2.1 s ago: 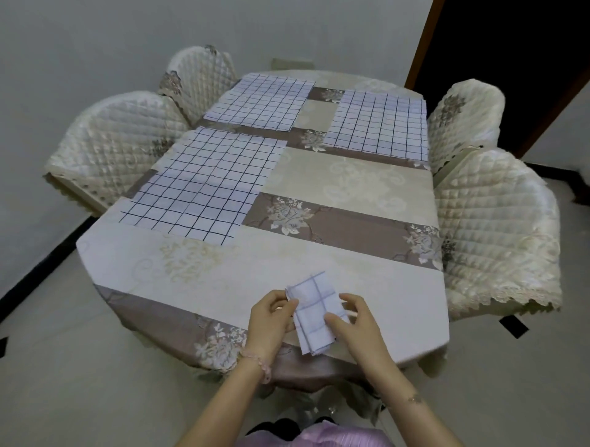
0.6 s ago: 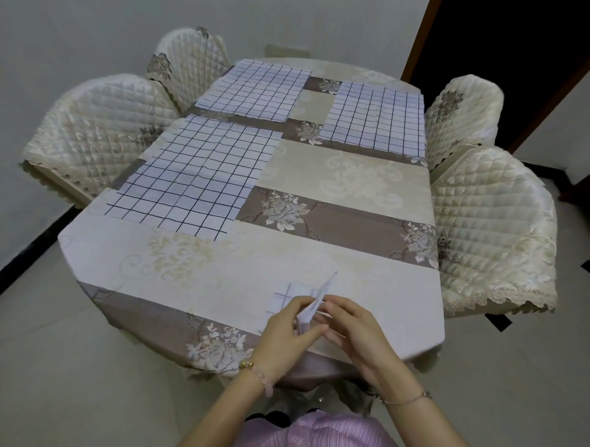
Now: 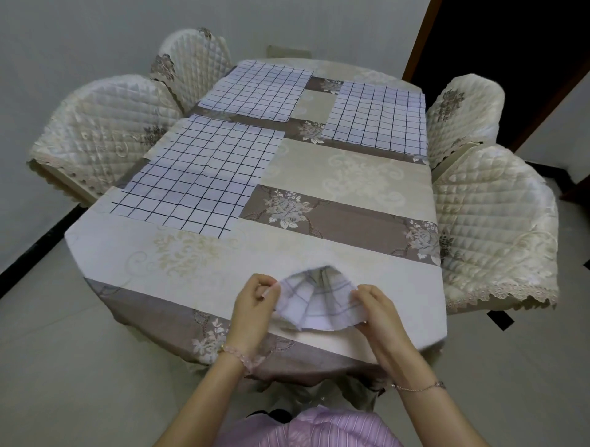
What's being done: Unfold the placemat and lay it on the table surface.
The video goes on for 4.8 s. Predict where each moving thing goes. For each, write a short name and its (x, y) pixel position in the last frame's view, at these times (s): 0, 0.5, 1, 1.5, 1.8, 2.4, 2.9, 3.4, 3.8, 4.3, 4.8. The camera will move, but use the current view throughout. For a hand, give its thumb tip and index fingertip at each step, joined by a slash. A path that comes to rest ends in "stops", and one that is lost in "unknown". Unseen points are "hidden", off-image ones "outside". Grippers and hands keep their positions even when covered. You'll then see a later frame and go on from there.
white grid-pattern placemat: (318, 300) (312, 301) (329, 308) (327, 293) (316, 291) (298, 305) (298, 312) (295, 302) (290, 308) (313, 286) (298, 297)
left hand: (278, 287)/(278, 291) (258, 259)/(256, 261) (276, 316)/(273, 319) (302, 295)/(298, 295) (288, 282)/(287, 275) (208, 246)/(202, 236) (283, 328)/(284, 299) (310, 317)/(305, 288) (351, 324)/(349, 329) (218, 232)/(221, 238) (204, 229)/(201, 238)
right hand: (349, 293)/(354, 297) (357, 267)/(359, 267) (371, 271)/(380, 258) (302, 306)/(307, 299) (343, 280)/(336, 282) (377, 251)/(374, 265) (380, 294)/(377, 294) (367, 331)/(368, 337) (353, 323)/(352, 327) (415, 271)/(407, 273) (397, 233)/(401, 245)

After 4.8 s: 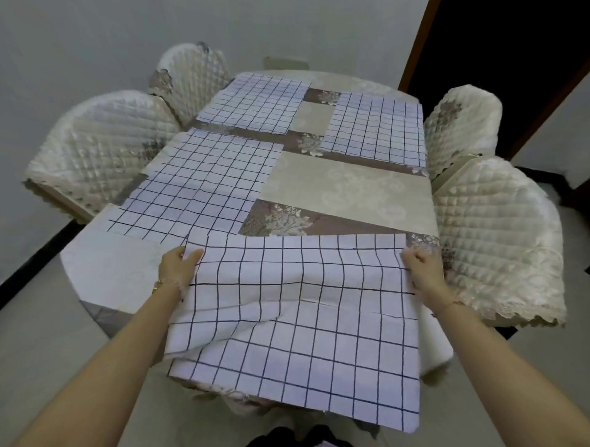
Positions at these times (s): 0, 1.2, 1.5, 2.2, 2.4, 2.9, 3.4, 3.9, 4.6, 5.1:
white grid-pattern placemat: (300, 318) (364, 344) (479, 440) outside outside (586, 202) (435, 200) (380, 207) (360, 232) (367, 232)
left hand: (203, 248)/(199, 257) (263, 253)/(263, 252) (389, 297)/(389, 289) outside outside (552, 138)/(563, 128) (407, 224)/(383, 226) (391, 275)/(370, 279) (372, 303)/(353, 318) (405, 309)/(383, 308)
right hand: (400, 249)/(404, 263) (560, 371)/(553, 360) outside outside outside outside (460, 117)/(459, 120) (391, 131)/(375, 123) (390, 176)/(376, 171) (399, 178)/(388, 170)

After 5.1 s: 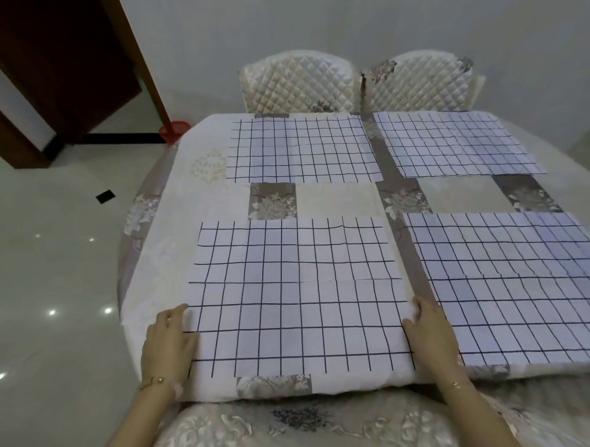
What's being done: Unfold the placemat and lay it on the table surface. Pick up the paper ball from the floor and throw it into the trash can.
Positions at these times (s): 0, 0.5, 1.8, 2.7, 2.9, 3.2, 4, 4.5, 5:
white grid-pattern placemat: (300, 293) (297, 289) (358, 320) hidden hidden hidden hidden hidden hidden
left hand: (191, 334)/(187, 308) (233, 351)/(237, 320) unknown
right hand: (406, 318)/(414, 299) (362, 281)/(362, 265) unknown

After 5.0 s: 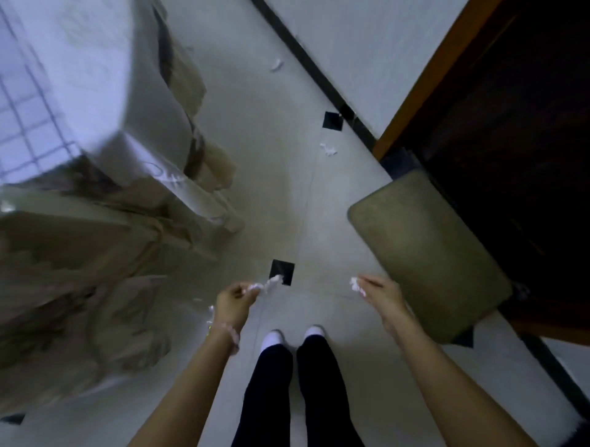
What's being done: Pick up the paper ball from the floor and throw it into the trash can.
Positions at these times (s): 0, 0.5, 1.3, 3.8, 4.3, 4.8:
crumpled white paper ball: (265, 286) (277, 283) (268, 82) hidden outside outside
crumpled white paper ball: (357, 286) (423, 295) (403, 99) outside outside outside
left hand: (260, 290)/(260, 292) (265, 289)/(272, 281) (266, 79)/(267, 75) unknown
right hand: (356, 285)/(354, 281) (427, 295)/(416, 292) (401, 90)/(396, 96) outside outside outside

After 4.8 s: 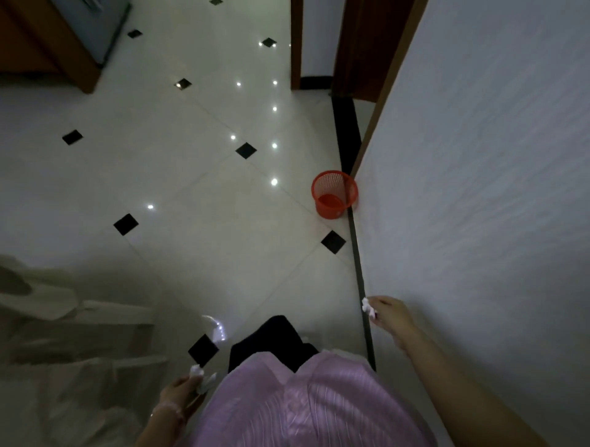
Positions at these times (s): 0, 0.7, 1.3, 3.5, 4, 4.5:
crumpled white paper ball: (201, 378) (300, 151) (333, 153) hidden hidden hidden
crumpled white paper ball: (369, 308) (353, 167) (334, 159) hidden hidden hidden
left hand: (202, 378)/(204, 373) (299, 144)/(299, 146) (310, 166)/(312, 168) outside outside outside
right hand: (367, 303)/(362, 307) (353, 165)/(350, 159) (353, 180)/(350, 186) (200, 419)/(202, 424) outside outside

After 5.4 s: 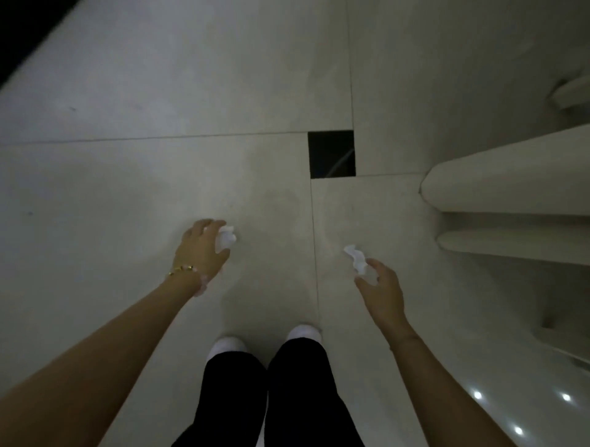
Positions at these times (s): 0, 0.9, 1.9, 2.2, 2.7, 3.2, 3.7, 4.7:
crumpled white paper ball: (225, 238) outside hidden hidden hidden hidden hidden outside
crumpled white paper ball: (360, 263) (472, 418) hidden hidden hidden hidden hidden outside
left hand: (228, 250)/(221, 226) outside unknown
right hand: (359, 280)/(359, 261) outside unknown

